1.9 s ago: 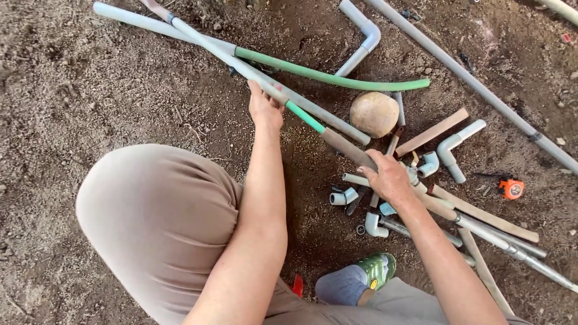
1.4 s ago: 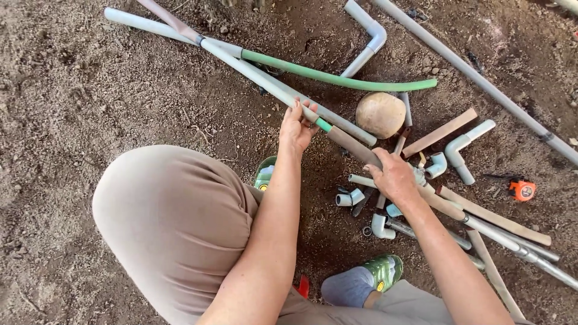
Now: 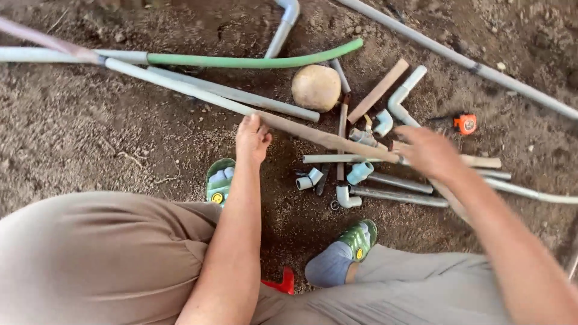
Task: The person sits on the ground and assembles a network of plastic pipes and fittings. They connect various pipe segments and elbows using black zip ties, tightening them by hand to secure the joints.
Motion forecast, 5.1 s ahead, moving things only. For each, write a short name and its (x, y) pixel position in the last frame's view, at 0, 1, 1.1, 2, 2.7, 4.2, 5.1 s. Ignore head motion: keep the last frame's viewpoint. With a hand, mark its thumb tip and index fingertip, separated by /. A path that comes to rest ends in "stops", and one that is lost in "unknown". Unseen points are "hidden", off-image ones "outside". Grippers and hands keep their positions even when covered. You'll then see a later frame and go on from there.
long white pipe assembly with pink and brown hoses: (284, 125) (424, 118) stops
black rubber strip: hidden hidden hidden hidden (412, 116) (389, 130) (381, 105)
left hand: (257, 114)/(251, 114) (369, 109)/(370, 93) (392, 171)/(394, 143) (329, 155)/(332, 130) (394, 81)/(375, 111) (415, 106)/(404, 98) (404, 65)/(393, 72)
right hand: (396, 152)/(393, 132) (487, 175)/(491, 167) (459, 154)/(463, 146) (307, 162)/(316, 158) (440, 127)/(437, 111) (386, 136)/(376, 136) (373, 150)/(365, 135)

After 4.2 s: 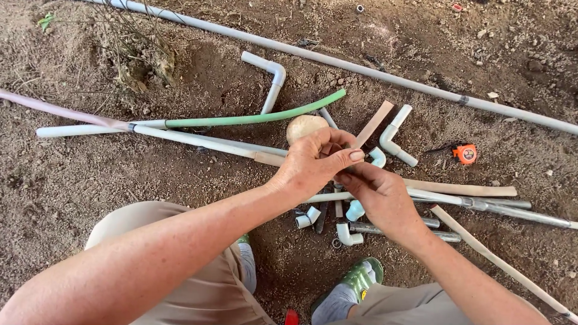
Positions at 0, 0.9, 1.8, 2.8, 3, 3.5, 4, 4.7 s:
black rubber strip: (343, 172) (334, 151) (332, 147) (326, 153) (322, 144) (321, 141) (339, 167) (348, 171)
left hand: (359, 151)/(354, 144) (340, 120)/(335, 126) (334, 113)/(328, 119) (326, 104)/(322, 108) (319, 98)/(315, 102) (328, 110)/(327, 113) (344, 141)/(341, 139) (337, 150)/(335, 153)
right hand: (342, 177)/(335, 178) (337, 189)/(331, 177) (339, 183)/(336, 178) (333, 188)/(331, 186) (337, 185)/(337, 180) (351, 167)/(353, 162) (334, 176)/(346, 159) (357, 165)/(369, 156)

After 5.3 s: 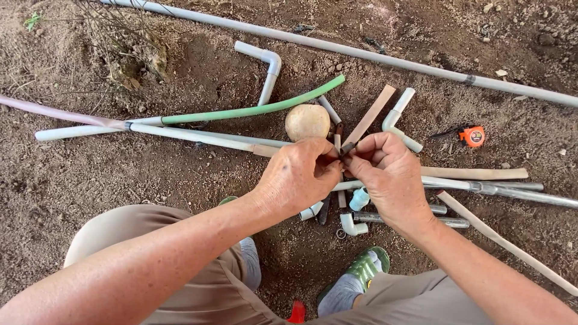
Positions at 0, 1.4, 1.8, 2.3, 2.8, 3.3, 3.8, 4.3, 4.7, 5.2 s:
black rubber strip: (346, 151) (340, 138) (346, 144) (347, 144) (343, 151) (341, 163) (333, 166) (331, 167) (331, 167) (340, 167)
left hand: (337, 165)/(336, 160) (328, 146)/(333, 146) (335, 153)/(338, 152) (334, 154)/(337, 151) (331, 161)/(337, 159) (337, 144)/(333, 152) (342, 140)/(339, 135) (336, 140)/(330, 124) (330, 146)/(336, 130) (334, 158)/(354, 153)
right hand: (349, 155)/(363, 148) (348, 149)/(360, 141) (348, 152)/(360, 146) (349, 152)/(359, 145) (351, 160)/(355, 148) (346, 158)/(356, 150) (340, 165)/(349, 156) (338, 166)/(342, 157) (339, 167)/(341, 159) (339, 152)/(346, 141)

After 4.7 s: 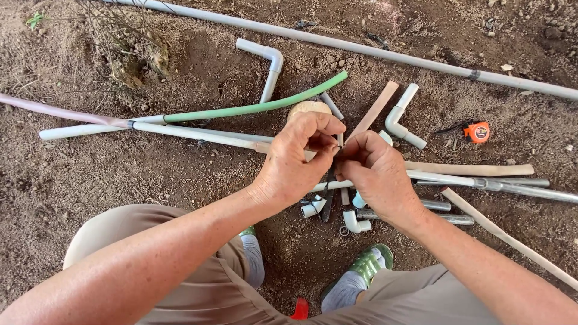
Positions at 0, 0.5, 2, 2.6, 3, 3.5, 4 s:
long white pipe assembly with pink and brown hoses: (263, 147) (263, 147) (261, 146) (251, 158) (241, 175) (243, 184) (241, 184)
black rubber strip: (334, 164) (343, 163) (208, 125) (216, 177) (244, 170) (239, 178) (238, 178)
left hand: (333, 143)/(339, 126) (337, 155)/(357, 149) (205, 127)/(211, 121) (224, 177)/(224, 175) (248, 169)/(246, 169) (245, 169)/(244, 172) (245, 175)/(245, 176)
right hand: (342, 164)/(344, 156) (342, 148)/(349, 138) (261, 156)/(266, 142) (255, 163)/(254, 152) (243, 181)/(243, 163) (242, 193)/(242, 166) (239, 190)/(237, 172)

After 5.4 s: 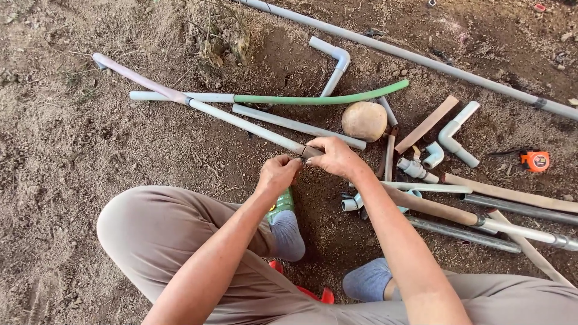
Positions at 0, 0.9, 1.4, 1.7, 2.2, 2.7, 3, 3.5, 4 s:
left hand: (302, 162)/(302, 171) (318, 136)/(311, 140) (312, 141)/(308, 145) (308, 143)/(310, 149) (297, 125)/(293, 130) (300, 159)/(294, 145) (310, 156)/(311, 153) (304, 164)/(305, 164) (302, 164)/(305, 149)
right hand: (306, 163)/(302, 148) (306, 171)/(307, 162) (309, 169)/(310, 152) (310, 169)/(307, 148) (306, 165)/(305, 149) (308, 161)/(306, 143) (306, 161)/(303, 144) (305, 161)/(303, 141) (308, 158)/(304, 136)

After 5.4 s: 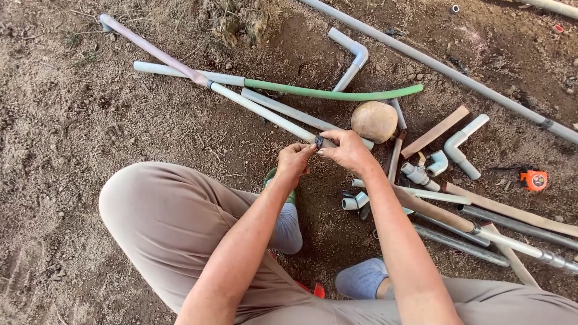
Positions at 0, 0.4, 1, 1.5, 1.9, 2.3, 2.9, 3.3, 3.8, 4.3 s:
left hand: (315, 144)/(313, 150) (313, 148)/(312, 151) (304, 162)/(301, 161) (303, 156)/(301, 157) (314, 153)/(309, 154) (316, 134)/(312, 137) (332, 120)/(326, 127) (327, 130)/(323, 136) (340, 122)/(317, 125) (304, 158)/(305, 156)
right hand: (316, 153)/(316, 134) (315, 148)/(317, 138) (319, 148)/(319, 139) (318, 147)/(319, 137) (318, 144)/(318, 135) (319, 145)/(317, 134) (320, 154)/(320, 146) stops

